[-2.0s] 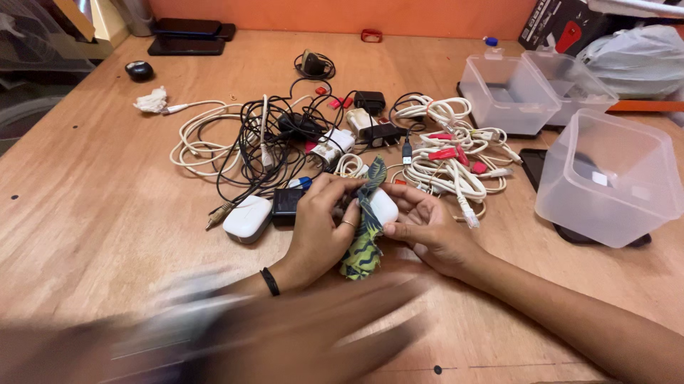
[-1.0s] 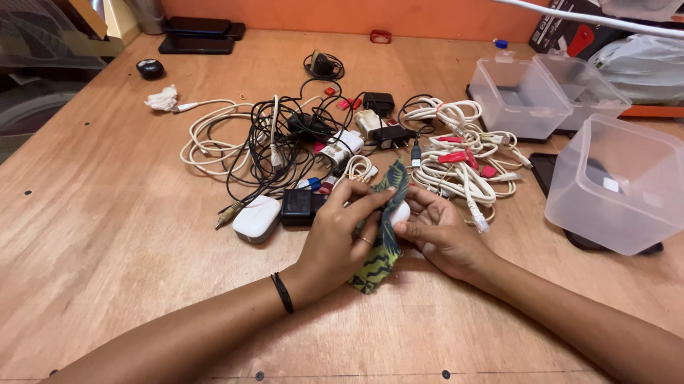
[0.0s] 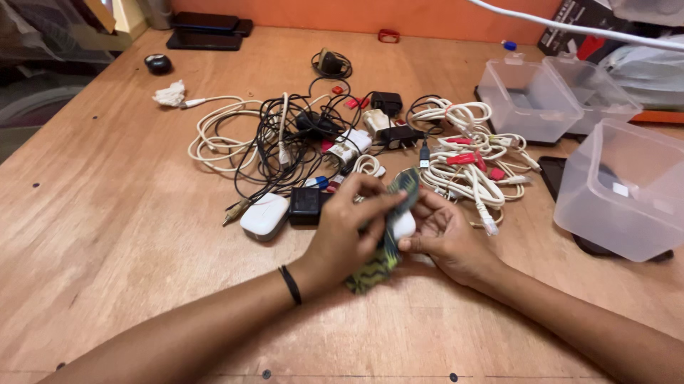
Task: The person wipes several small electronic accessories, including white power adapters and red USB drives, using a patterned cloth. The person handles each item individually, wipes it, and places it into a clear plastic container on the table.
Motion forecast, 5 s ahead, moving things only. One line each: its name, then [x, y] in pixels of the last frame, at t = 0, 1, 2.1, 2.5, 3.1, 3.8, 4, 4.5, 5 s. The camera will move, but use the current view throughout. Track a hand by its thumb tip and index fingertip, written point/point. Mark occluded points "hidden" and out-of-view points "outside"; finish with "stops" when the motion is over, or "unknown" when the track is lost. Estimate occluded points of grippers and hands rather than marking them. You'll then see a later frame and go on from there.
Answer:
green and blue patterned cloth: [387, 235] [401, 247] [398, 236] [378, 231] [388, 238] [405, 215] [387, 233] [404, 233] [373, 228]
white earbud case: [403, 223] [396, 198] [405, 195] [404, 209] [411, 208] [419, 221] [414, 221] [413, 238] [418, 206]
left hand: [379, 214]/[403, 193] [391, 245]/[420, 222] [390, 227]/[418, 200] [373, 208]/[392, 176] [382, 215]/[405, 187] [389, 227]/[415, 205] [377, 218]/[399, 189] [393, 235]/[412, 213] [360, 200]/[378, 185]
right hand: [403, 243]/[395, 196] [413, 235]/[407, 190] [416, 223]/[411, 181] [412, 233]/[404, 186] [418, 231]/[410, 186] [410, 243]/[426, 185] [407, 250]/[421, 194] [403, 253]/[418, 205] [413, 245]/[432, 185]

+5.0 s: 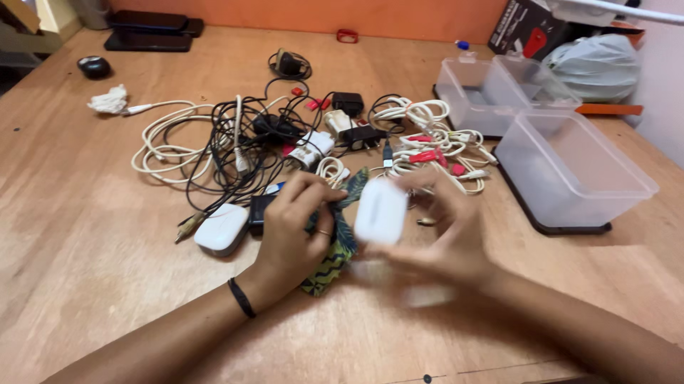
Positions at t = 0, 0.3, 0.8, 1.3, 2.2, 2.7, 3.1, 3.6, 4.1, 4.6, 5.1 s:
green and blue patterned cloth: [337, 237] [355, 254] [362, 264] [358, 266] [405, 309] [412, 333] [382, 263] [382, 220] [368, 235] [364, 247] [348, 243]
white earbud case: [381, 212] [571, 84] [535, 136] [517, 163] [509, 158] stops
white and grey earbud case: [221, 228] [221, 228] [221, 228] [221, 228] [221, 228] [218, 250] [356, 213] [354, 202] [357, 197] [357, 197] [367, 213]
left hand: [322, 209]/[339, 192] [345, 232]/[362, 220] [353, 245]/[371, 234] [349, 253]/[370, 240] [371, 346]/[375, 332] [379, 373]/[378, 360] [359, 279]/[376, 268] [361, 249]/[383, 228] [353, 251]/[379, 224] [360, 240]/[379, 219] [338, 228]/[359, 195]
right hand: [377, 252]/[392, 190] [557, 101]/[589, 78] [522, 168]/[554, 166] [528, 169]/[536, 162] [286, 247]/[276, 209] [221, 287]/[209, 230] [385, 224]/[342, 189] [368, 244]/[361, 189] stops

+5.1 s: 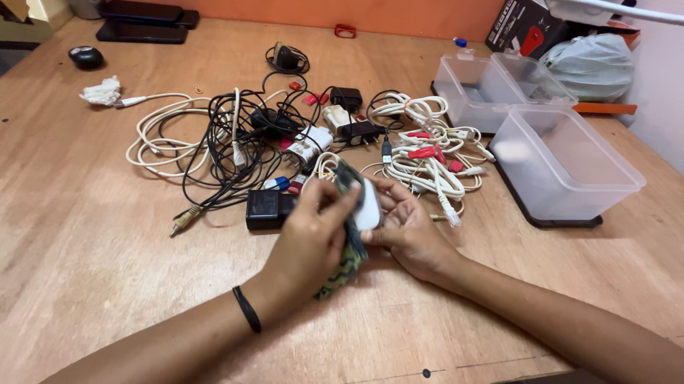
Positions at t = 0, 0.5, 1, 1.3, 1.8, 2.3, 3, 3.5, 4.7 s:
green and blue patterned cloth: [348, 235] [342, 231] [341, 232] [352, 231] [381, 230] [383, 230] [357, 220] [385, 223] [349, 247]
white and grey earbud case: [367, 206] [364, 211] [363, 215] [367, 228] [365, 205] [362, 209] [357, 246] [358, 215] [580, 136]
left hand: [337, 220]/[359, 187] [334, 211]/[358, 181] [330, 212]/[353, 179] [354, 227]/[374, 201] [364, 253]/[387, 236] [366, 256]/[388, 236] [341, 224]/[364, 207] [361, 257]/[377, 235] [342, 231]/[360, 215]
right hand: [366, 235]/[364, 181] [368, 239]/[364, 185] [366, 246]/[363, 188] [367, 249]/[359, 183] [364, 242]/[366, 189] [363, 254]/[389, 164] [354, 275]/[387, 167] [359, 260]/[386, 163] [568, 152]/[589, 126]

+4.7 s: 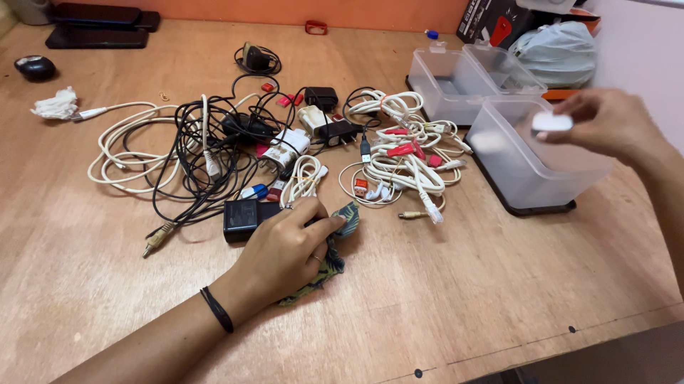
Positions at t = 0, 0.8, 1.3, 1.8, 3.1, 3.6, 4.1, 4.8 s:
white and grey earbud case: [552, 125] [509, 160] stops
stained off-white power adapter: [313, 119] [313, 119] [313, 119] [313, 119] [313, 119] [313, 119] [313, 119] [312, 90]
white power adapter: [286, 149] [286, 149] [286, 149] [286, 149] [275, 154] [247, 174] [253, 182] [253, 182]
left hand: [323, 238]/[341, 221] [323, 243]/[342, 224] [330, 252]/[342, 240] [331, 253]/[343, 244] [347, 297]/[339, 290] [351, 294]/[341, 287] stops
right hand: [541, 141]/[559, 114] [539, 150]/[535, 144] [400, 167]/[394, 150] [376, 178]/[361, 165] [291, 156]/[290, 140] [258, 189]/[250, 151] [331, 100]/[327, 92] [316, 102]/[332, 82]

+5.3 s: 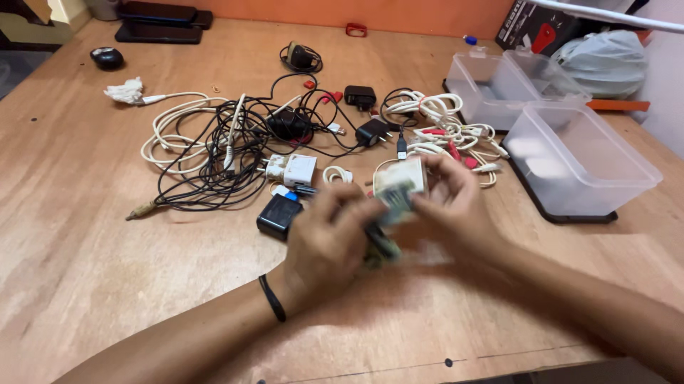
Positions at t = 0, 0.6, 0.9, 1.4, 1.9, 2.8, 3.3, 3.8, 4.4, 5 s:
green and blue patterned cloth: [387, 222] [377, 202] [417, 228] [413, 234] [409, 234] [389, 213] [408, 228] [420, 245] [415, 240] [375, 237]
stained off-white power adapter: [400, 179] [385, 224] [386, 209] [393, 209] [397, 206] [391, 235] [397, 250] [398, 212] [387, 217] [395, 222]
left hand: [361, 215]/[375, 199] [358, 203]/[372, 187] [396, 255]/[412, 237] [389, 258]/[405, 247] [390, 254]/[402, 243] [373, 218]/[383, 210] [390, 239]/[395, 233] [388, 267]/[397, 257] [388, 261]/[391, 254] [369, 218]/[372, 202]
right hand: [404, 199]/[405, 167] [387, 250]/[393, 205] [389, 250]/[386, 188] [391, 248]/[395, 196] [391, 244]/[401, 189] [382, 257]/[395, 208] [383, 260]/[396, 209] [392, 250]/[406, 195] [388, 254]/[396, 204] [392, 253]/[393, 199]

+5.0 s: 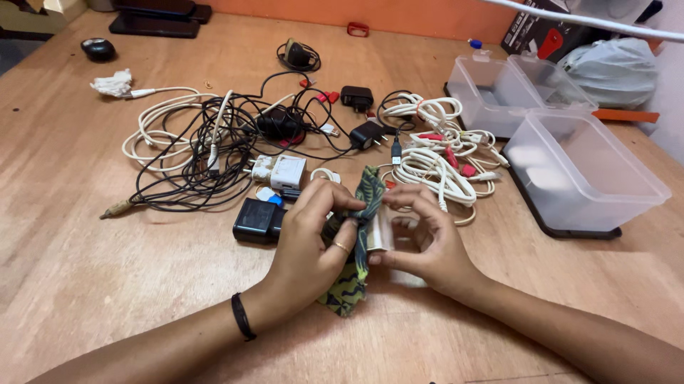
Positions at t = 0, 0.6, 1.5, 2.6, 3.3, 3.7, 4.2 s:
green and blue patterned cloth: [356, 245] [358, 230] [379, 248] [342, 255] [365, 239] [348, 243] [392, 221]
stained off-white power adapter: [379, 229] [379, 243] hidden [378, 224] [404, 190] [384, 213] hidden
left hand: [351, 224]/[354, 207] [361, 228]/[383, 205] [378, 260]/[400, 237] [373, 232]/[349, 205] [358, 235]/[363, 231] [352, 205]/[342, 196] [389, 250]/[409, 219]
right hand: [376, 261]/[379, 204] [382, 271]/[372, 210] [388, 271]/[380, 211] [384, 253]/[372, 199] [397, 212]/[392, 182] [386, 232]/[378, 191] [379, 257]/[385, 202]

